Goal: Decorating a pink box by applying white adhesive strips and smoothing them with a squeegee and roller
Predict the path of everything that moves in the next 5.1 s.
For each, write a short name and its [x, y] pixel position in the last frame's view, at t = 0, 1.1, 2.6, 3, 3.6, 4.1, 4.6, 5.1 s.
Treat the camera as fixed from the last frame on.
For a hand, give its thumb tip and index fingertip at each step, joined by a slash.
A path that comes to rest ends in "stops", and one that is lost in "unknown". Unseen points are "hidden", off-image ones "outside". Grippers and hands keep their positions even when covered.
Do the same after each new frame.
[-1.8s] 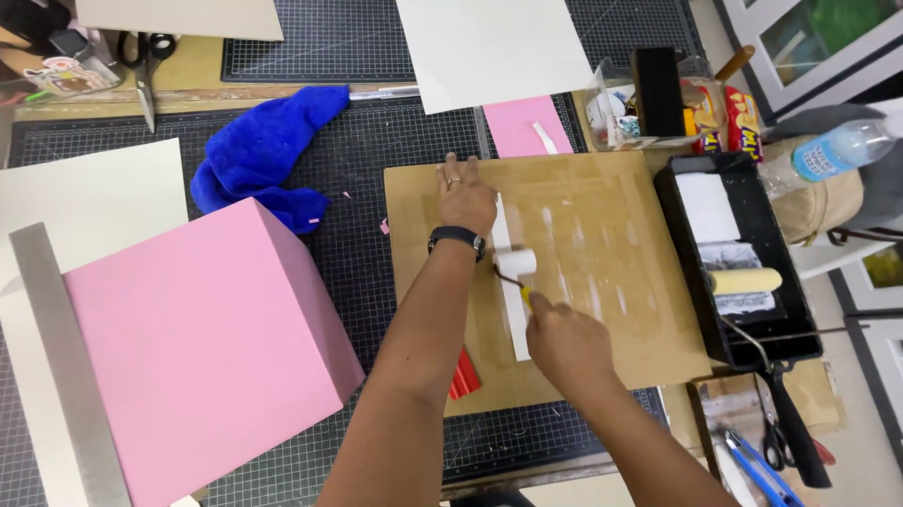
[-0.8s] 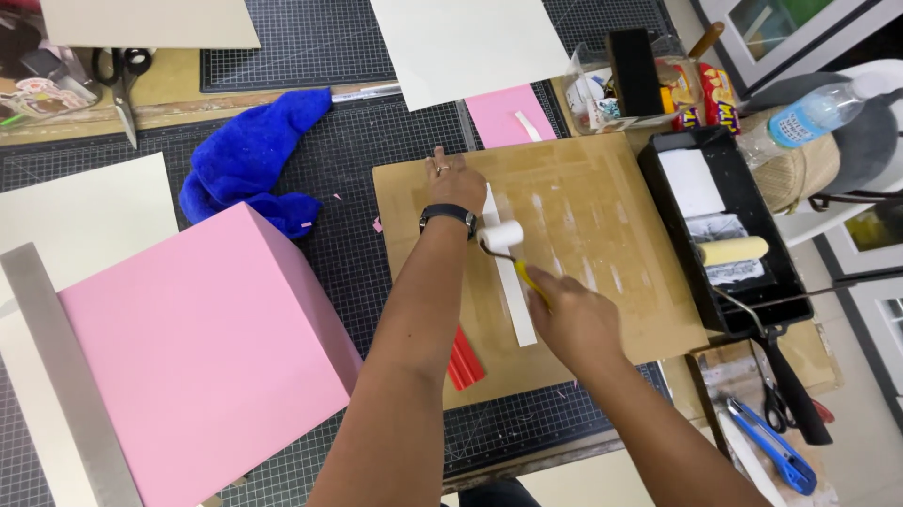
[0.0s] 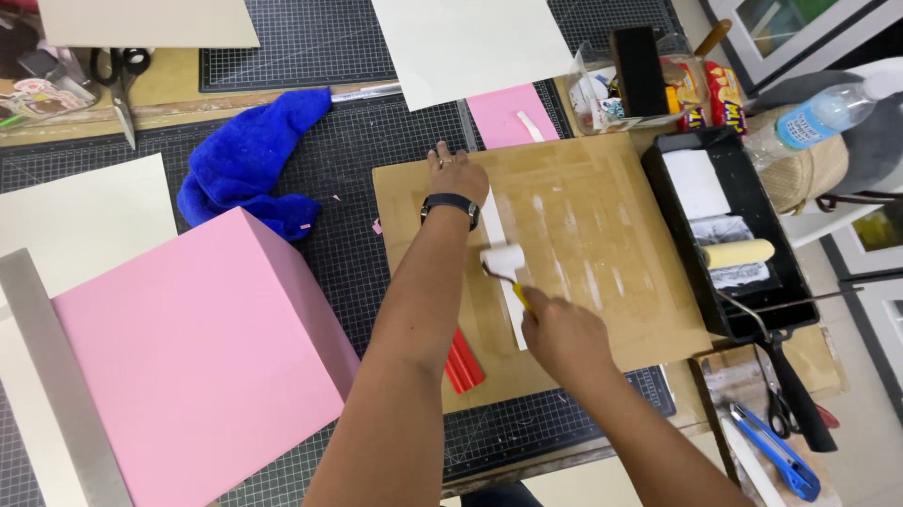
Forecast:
small white roller with yellow handle: [515, 286] [776, 314] [785, 328] [785, 328] [785, 328] hidden hidden hidden
white paper strip: [499, 251] [496, 268] [629, 213] [602, 215] [432, 194] [241, 269] [223, 308] [231, 327]
left hand: [471, 175]/[471, 174] [447, 184]/[477, 163] [744, 156]/[758, 167] [811, 154]/[831, 161] unknown
right hand: [528, 317]/[526, 299] [790, 346]/[800, 326] [662, 269]/[629, 254] [614, 305]/[627, 358] [532, 345]/[520, 350] [418, 409]/[417, 418] [306, 481]/[299, 475] [230, 503]/outside

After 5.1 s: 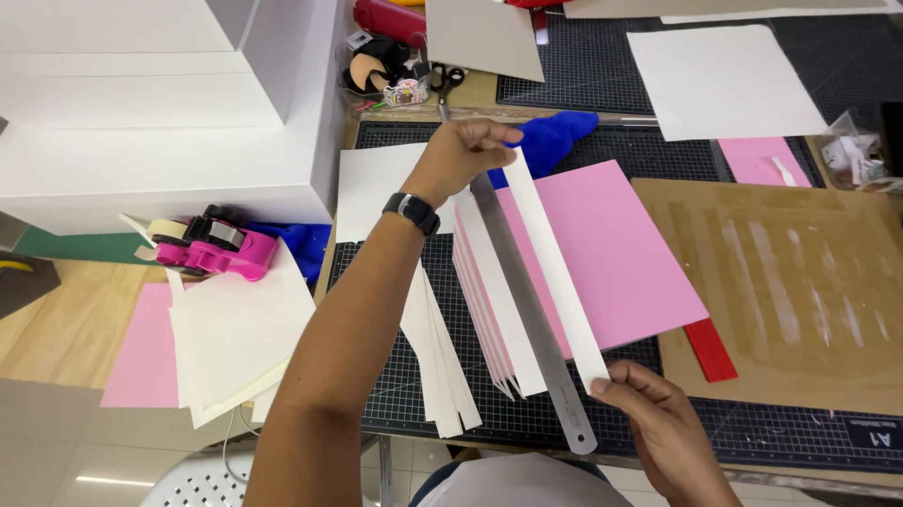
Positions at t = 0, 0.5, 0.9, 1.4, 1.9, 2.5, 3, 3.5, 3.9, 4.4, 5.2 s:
white paper strip: [556, 269] [546, 274] [543, 274] stops
left hand: [514, 154]/[521, 137] [507, 165]/[512, 138] [503, 166]/[512, 147] [497, 168]/[512, 150] [493, 169]/[510, 152] [496, 167]/[511, 153] [495, 167]/[511, 152] stops
right hand: [597, 383]/[610, 400] [588, 377]/[609, 398] [585, 376]/[614, 396] [581, 376]/[603, 397] [578, 374]/[604, 396] [575, 377]/[591, 394] stops

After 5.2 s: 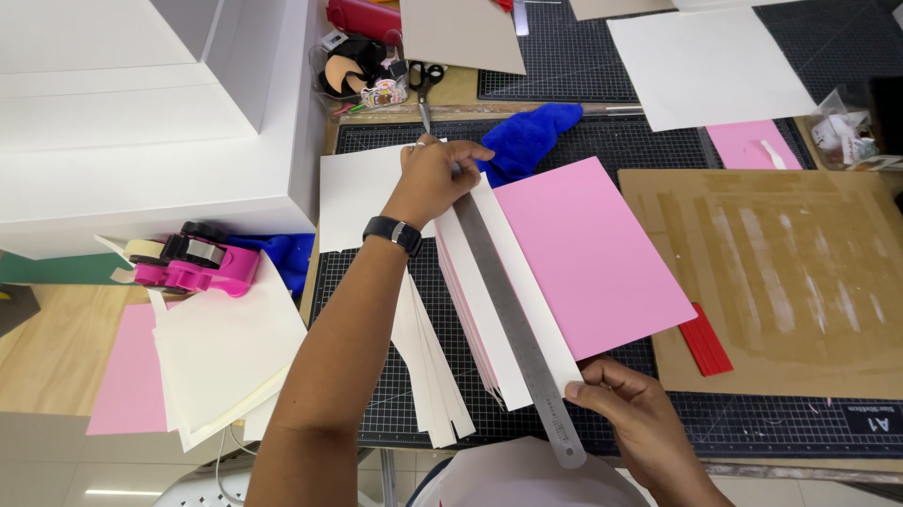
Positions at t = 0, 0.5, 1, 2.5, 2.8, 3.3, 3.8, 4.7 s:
steel ruler: [512, 321] [512, 321] [512, 321] [686, 258] [620, 182] [627, 169] hidden hidden
red plastic squeegee: [704, 342] [704, 342] [704, 342] [704, 342] [704, 342] [719, 338] [722, 357] [473, 177]
left hand: [472, 174]/[493, 158] [467, 173]/[493, 159] [468, 173]/[492, 160] [491, 234]/[497, 203] [508, 242]/[505, 199] [591, 415]/[596, 342] [537, 371]/[539, 340] [487, 300]/[463, 249]
right hand: [568, 386]/[582, 403] [566, 386]/[582, 405] [567, 385]/[583, 407] [677, 323]/[674, 322] [644, 328]/[640, 333] [672, 340]/[703, 310] [683, 341]/[720, 319] [483, 177]/[463, 157]

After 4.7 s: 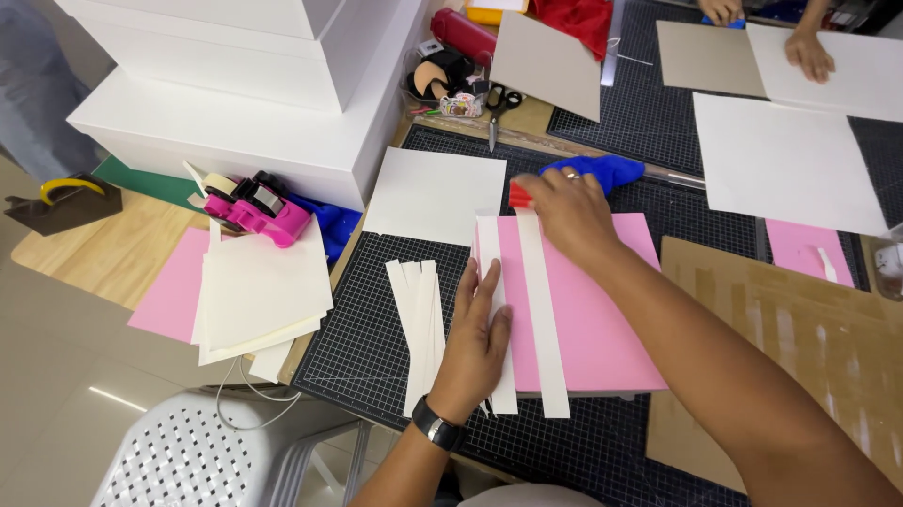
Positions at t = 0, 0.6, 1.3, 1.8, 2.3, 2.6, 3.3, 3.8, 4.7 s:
red plastic squeegee: [523, 194] [533, 205] [560, 215] [553, 199] [539, 208] [549, 243] [603, 475] [604, 468] [590, 443]
left hand: [504, 310]/[496, 259] [505, 309]/[508, 269] [517, 221]/[523, 214] [512, 216]/[521, 214] [521, 181]/[531, 199] [523, 185]/[527, 209] [534, 218]/[523, 210] stops
right hand: [532, 202]/[519, 180] [540, 217]/[527, 187] [558, 234]/[550, 209] [552, 224]/[548, 196] [538, 224]/[536, 193] [547, 252]/[540, 222] [573, 396]/[555, 370] [569, 384]/[549, 369] [558, 382]/[539, 377]

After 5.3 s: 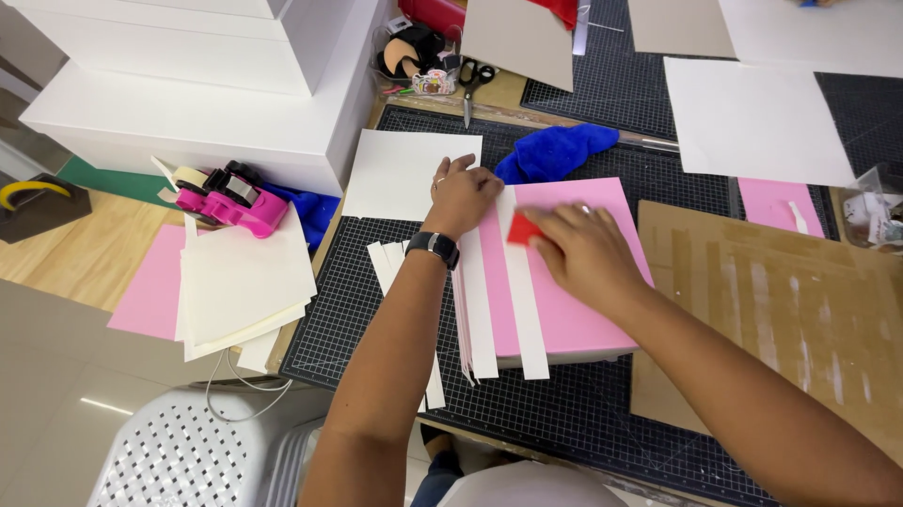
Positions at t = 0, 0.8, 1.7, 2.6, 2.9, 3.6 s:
red plastic squeegee: [525, 230] [530, 177] [522, 178] [541, 212] [533, 207] [507, 171]
left hand: [498, 183]/[496, 182] [500, 183]/[498, 184] [494, 164]/[484, 189] [502, 170]/[498, 161] [502, 167]/[503, 154] [474, 160]/[480, 120]
right hand: [534, 244]/[524, 216] [536, 191]/[529, 160] [527, 194]/[525, 160] [543, 223]/[538, 188] [535, 217]/[531, 180] [513, 181]/[508, 147]

